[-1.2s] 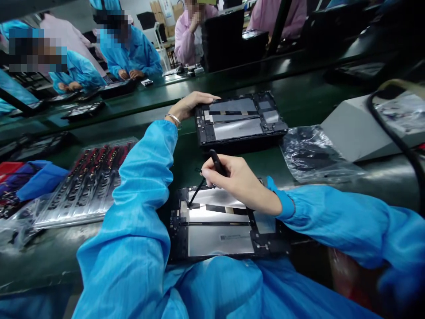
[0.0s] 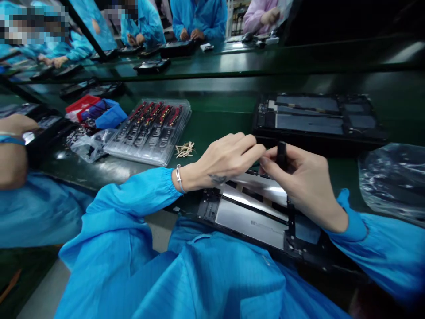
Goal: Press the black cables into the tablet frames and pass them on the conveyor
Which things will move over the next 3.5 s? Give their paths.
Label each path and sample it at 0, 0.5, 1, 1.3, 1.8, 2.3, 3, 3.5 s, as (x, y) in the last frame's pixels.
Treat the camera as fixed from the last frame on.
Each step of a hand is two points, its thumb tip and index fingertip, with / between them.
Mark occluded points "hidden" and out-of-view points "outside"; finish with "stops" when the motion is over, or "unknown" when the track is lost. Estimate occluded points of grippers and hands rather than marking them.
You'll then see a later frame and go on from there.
black tweezers: (282, 158) (280, 158) (278, 158) (307, 148) (290, 164) (306, 187) stops
black flex cable: (256, 170) (246, 176) (236, 181) (269, 165) (259, 160) (273, 185) stops
left hand: (261, 149)/(255, 157) (174, 213)/(179, 211) (199, 212)/(200, 202) (262, 161)/(245, 170) (265, 150)/(253, 157) (240, 178)/(237, 180) (248, 183)/(251, 182) (247, 182)/(249, 183)

